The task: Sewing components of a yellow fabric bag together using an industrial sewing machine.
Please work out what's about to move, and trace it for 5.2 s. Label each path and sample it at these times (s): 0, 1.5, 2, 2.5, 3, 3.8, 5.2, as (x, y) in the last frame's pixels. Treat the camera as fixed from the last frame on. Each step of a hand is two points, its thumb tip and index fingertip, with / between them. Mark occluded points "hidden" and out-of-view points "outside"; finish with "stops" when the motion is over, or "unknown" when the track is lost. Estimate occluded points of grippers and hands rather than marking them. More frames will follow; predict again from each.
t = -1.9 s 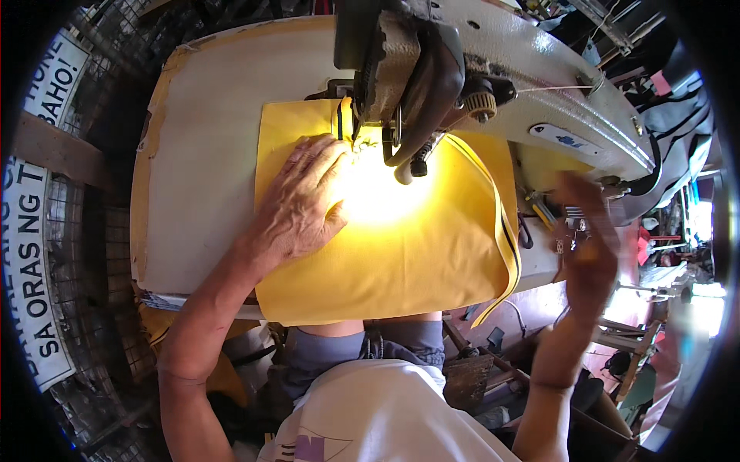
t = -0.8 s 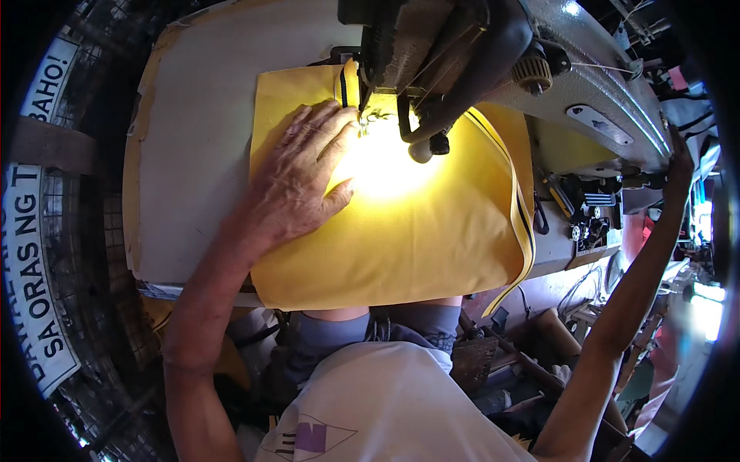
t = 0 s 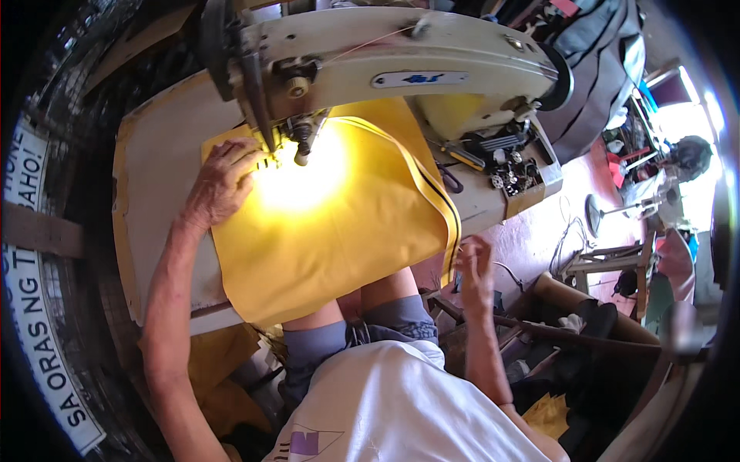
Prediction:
yellow fabric panel: (330, 214) (300, 172) (298, 165) (293, 160) stops
yellow strap with black stripe: (425, 179) (228, 144) (228, 146) (227, 138) stops
sewing machine handwheel: (557, 79) (557, 79) (557, 79) (557, 79) (566, 68) (573, 82) (571, 71)
left hand: (250, 178)/(259, 152) (301, 218)/(275, 176) (296, 215)/(276, 177) (293, 213)/(274, 169) (293, 210)/(281, 168) (292, 202)/(268, 154) (291, 203)/(266, 156)
right hand: (472, 241)/(474, 236) (369, 116)/(361, 94) (308, 204)/(297, 179) (318, 204)/(301, 176) (536, 22)/(542, 20) (566, 100)/(573, 92) (570, 58)/(564, 47)

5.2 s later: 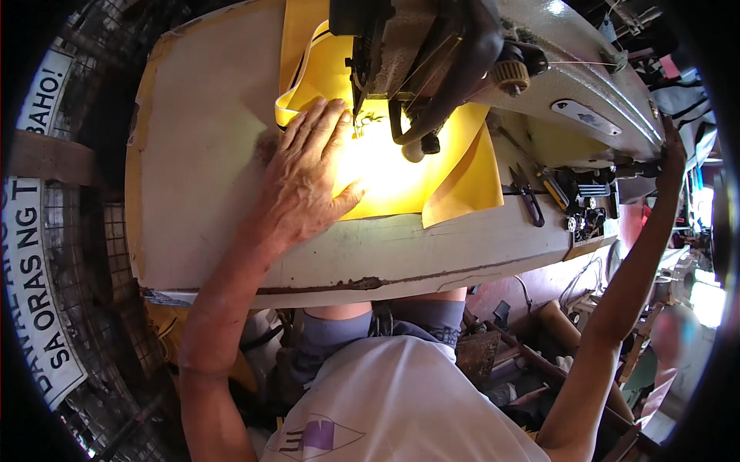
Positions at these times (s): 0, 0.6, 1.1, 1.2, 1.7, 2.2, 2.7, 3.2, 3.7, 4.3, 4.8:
yellow fabric panel: (376, 133) (379, 134) (298, 119) (296, 120) (283, 118) (289, 111) (286, 101) (283, 92) (284, 92) (281, 92) (261, 202)
yellow strap with black stripe: (296, 75) (265, 64) (347, 315) (351, 309) (354, 280) (355, 274) (350, 263) (347, 265) (346, 266) (346, 267) (395, 241)
left hand: (360, 182)/(343, 116) (282, 117)/(279, 99) (346, 274)/(326, 268) (336, 212)/(325, 195) (346, 185)/(348, 150) (345, 187)/(348, 146) (345, 180)/(347, 132) (342, 176)/(349, 118) (342, 174)/(347, 114) (341, 168)/(343, 113) (358, 194)/(344, 149)
right hand: (669, 130)/(666, 114) (490, 182)/(513, 147) (454, 84)/(454, 75) (434, 106)/(435, 101) (379, 152)/(384, 139) (398, 138)/(407, 132) (558, 191)/(563, 160) (653, 94)/(652, 85) (659, 178)/(664, 165) (670, 145)/(664, 140) (389, 181)/(394, 146)

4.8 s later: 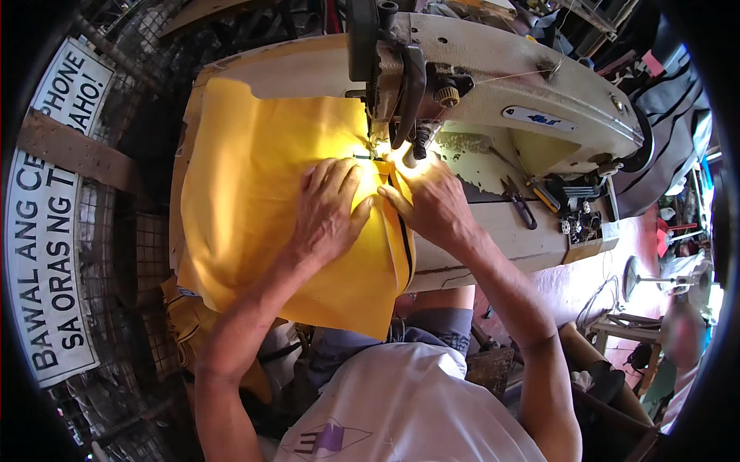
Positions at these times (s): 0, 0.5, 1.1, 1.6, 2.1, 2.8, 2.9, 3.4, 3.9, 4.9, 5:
yellow fabric panel: (295, 208) (309, 217) (304, 203) (300, 193) (299, 193) (298, 196) stops
yellow strap with black stripe: (404, 243) (431, 236) (423, 231) (414, 227) stops
left hand: (373, 203)/(362, 167) (375, 203)/(362, 165) (375, 207)/(363, 165) (369, 197)/(362, 155) (375, 192)/(364, 150) (374, 191)/(364, 150) (374, 193)/(364, 150) (367, 189)/(364, 151) (363, 186)/(366, 150) (362, 179)/(365, 145) (360, 178)/(363, 144)
right hand: (398, 193)/(401, 165) (422, 186)/(413, 170) (558, 209)/(574, 189) (559, 213)/(577, 193) (556, 213)/(572, 193) (559, 216)/(564, 197) (560, 215)/(565, 197) (653, 137)/(660, 125) (660, 123)/(657, 118) (653, 128)/(651, 117) (655, 131)/(653, 123)

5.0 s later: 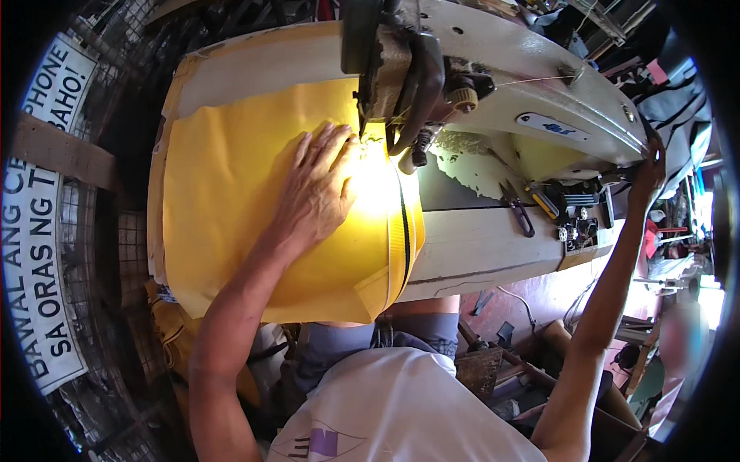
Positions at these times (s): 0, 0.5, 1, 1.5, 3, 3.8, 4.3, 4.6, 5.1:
yellow fabric panel: (277, 202) (288, 167) (293, 164) (292, 169) stops
yellow strap with black stripe: (405, 237) (367, 247) (498, 195) (537, 205) (520, 193) (492, 179) (475, 215) (467, 232) (464, 256)
left hand: (349, 178)/(353, 141) (344, 116)/(350, 89) (346, 114)/(352, 91) (336, 117)/(338, 96) (377, 253)/(388, 239) (413, 300)/(431, 286) (414, 335)/(431, 322) (410, 345)/(425, 336) (413, 364)/(418, 350)
right hand: (657, 141)/(655, 132) (622, 176)/(631, 149) (461, 261)/(474, 241) (478, 310)/(496, 267) (506, 218)/(509, 193) (442, 314)/(444, 303) (431, 341)/(439, 331) (429, 348)/(435, 338) (427, 364)/(435, 354)

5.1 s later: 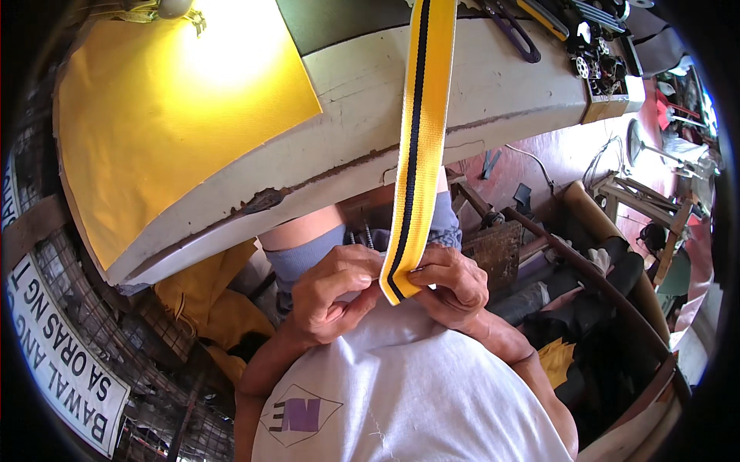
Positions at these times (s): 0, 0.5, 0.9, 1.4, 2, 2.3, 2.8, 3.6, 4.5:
yellow fabric panel: (179, 104) (179, 104) (179, 104) (179, 104) (179, 104) (179, 104) (179, 104) (155, 91) (156, 98)
yellow strap with black stripe: (423, 110) (413, 105) (415, 109) (419, 108) (418, 92) (426, 15) outside outside (265, 42)
left hand: (385, 287)/(376, 277) (378, 290)/(386, 279) (380, 291)/(378, 285) (379, 289)/(352, 260) (380, 275)/(365, 259) (363, 275)/(373, 268) (327, 258)/(322, 259) (207, 89)/(192, 98) (202, 105)/(179, 75)
right hand: (408, 282)/(410, 272) (406, 280)/(408, 275) (403, 287)/(408, 281) (402, 289)/(422, 279) (393, 276)/(412, 250) (382, 281)/(406, 245) (366, 265)/(359, 240) (235, 49)/(219, 30) (216, 45)/(216, 34)

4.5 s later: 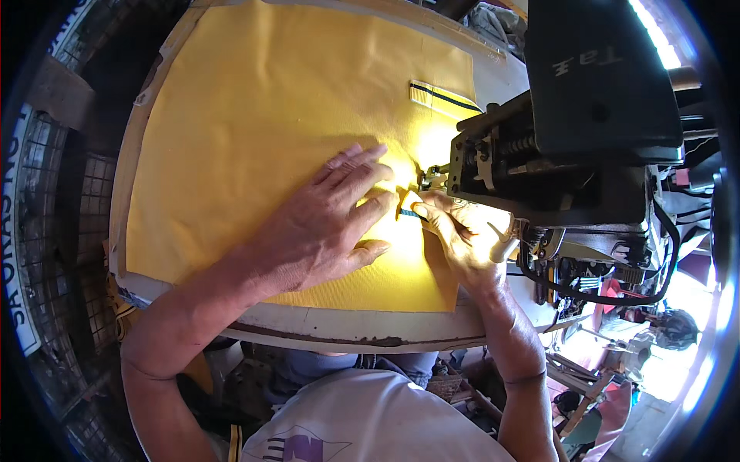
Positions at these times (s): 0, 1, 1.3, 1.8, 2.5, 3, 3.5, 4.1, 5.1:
yellow fabric panel: (295, 156) (296, 165) (297, 158) (304, 159) (306, 162) (308, 162) (307, 161) (306, 161) (313, 163)
yellow strap with black stripe: (430, 222) (422, 235) (424, 235) (542, 250) (543, 244) (543, 247) (542, 249) (542, 248) (435, 233)
left hand: (377, 242)/(384, 207) (373, 270)/(388, 203) (374, 274)/(396, 230) (377, 267)/(398, 231) (367, 248)/(395, 223) (365, 249)/(402, 225) (365, 246)/(403, 221) (363, 249)/(407, 221) (386, 264)/(395, 237)
right hand: (421, 212)/(425, 202) (415, 231)/(412, 219) (415, 234)/(415, 221) (419, 229)/(427, 225) (415, 222)/(419, 210) (419, 220)/(421, 213) (419, 223)/(421, 215) (416, 223)/(420, 215) (428, 278)/(420, 249)

